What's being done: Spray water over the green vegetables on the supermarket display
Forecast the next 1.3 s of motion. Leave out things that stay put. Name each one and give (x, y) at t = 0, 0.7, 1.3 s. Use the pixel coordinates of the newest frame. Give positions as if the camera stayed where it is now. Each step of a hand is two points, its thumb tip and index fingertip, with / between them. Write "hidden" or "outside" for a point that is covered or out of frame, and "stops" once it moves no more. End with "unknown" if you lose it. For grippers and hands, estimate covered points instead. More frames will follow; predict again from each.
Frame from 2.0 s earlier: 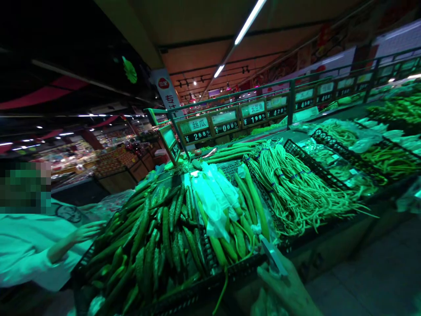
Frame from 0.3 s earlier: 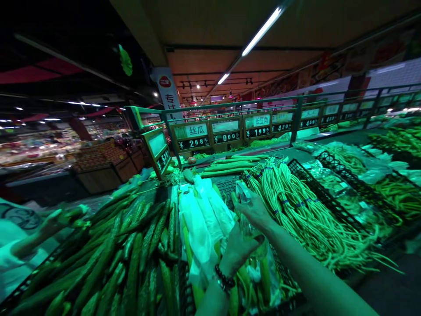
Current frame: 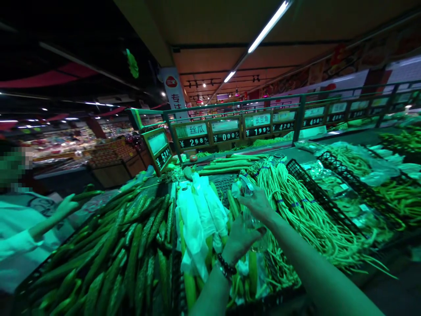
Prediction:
clear plastic spray bottle: (251, 213) (304, 213) (311, 218)
left hand: (256, 222)/(256, 214) (328, 232)/(312, 216) (337, 241)/(318, 220)
right hand: (239, 197)/(241, 196) (290, 194)/(289, 190) (296, 196)/(296, 193)

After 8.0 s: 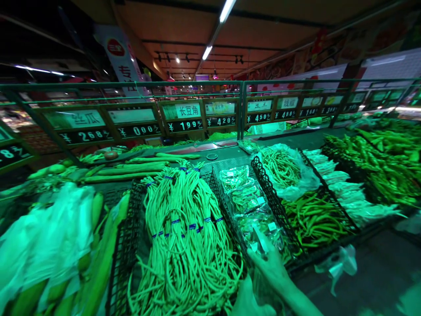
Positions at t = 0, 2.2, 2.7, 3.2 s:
clear plastic spray bottle: (265, 274) (351, 277) (343, 242) (308, 188)
right hand: (249, 247)/(253, 226) (331, 249)/(326, 231) (327, 220)/(318, 203) (298, 174)/(293, 164)

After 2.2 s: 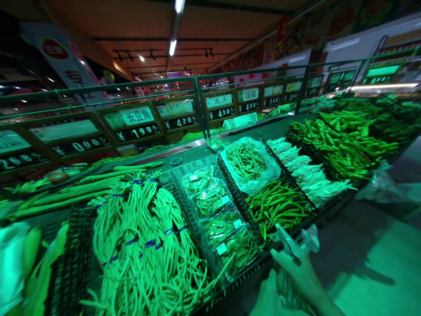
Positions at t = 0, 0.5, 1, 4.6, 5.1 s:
clear plastic spray bottle: (290, 274) (283, 238) (253, 188) (348, 211) (310, 169)
right hand: (273, 248)/(276, 227) (269, 219)/(266, 200) (240, 176)/(240, 164) (332, 200)/(317, 191) (295, 162)/(288, 158)

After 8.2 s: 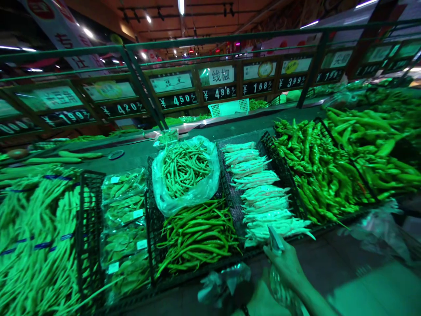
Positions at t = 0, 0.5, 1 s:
clear plastic spray bottle: (280, 270) (287, 275) (304, 259)
right hand: (264, 245)/(267, 246) (273, 247)/(276, 236) (289, 231)/(292, 229)

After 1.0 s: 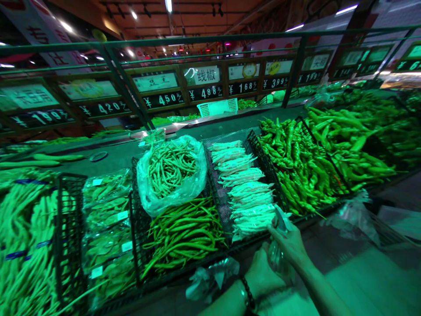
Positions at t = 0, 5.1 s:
clear plastic spray bottle: (280, 248) (341, 171)
right hand: (267, 224)/(271, 222) (325, 158)/(318, 153)

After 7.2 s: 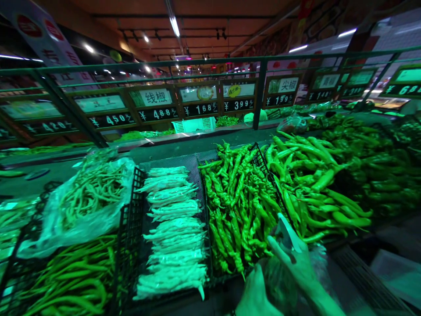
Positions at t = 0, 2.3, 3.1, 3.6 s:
clear plastic spray bottle: (285, 266) (323, 282) outside (377, 286)
left hand: outside/(277, 262) (338, 299)/(327, 289) outside outside/(366, 283)
right hand: (271, 235)/(279, 215) (306, 253)/(304, 247) (406, 277)/(393, 267) (361, 260)/(346, 237)

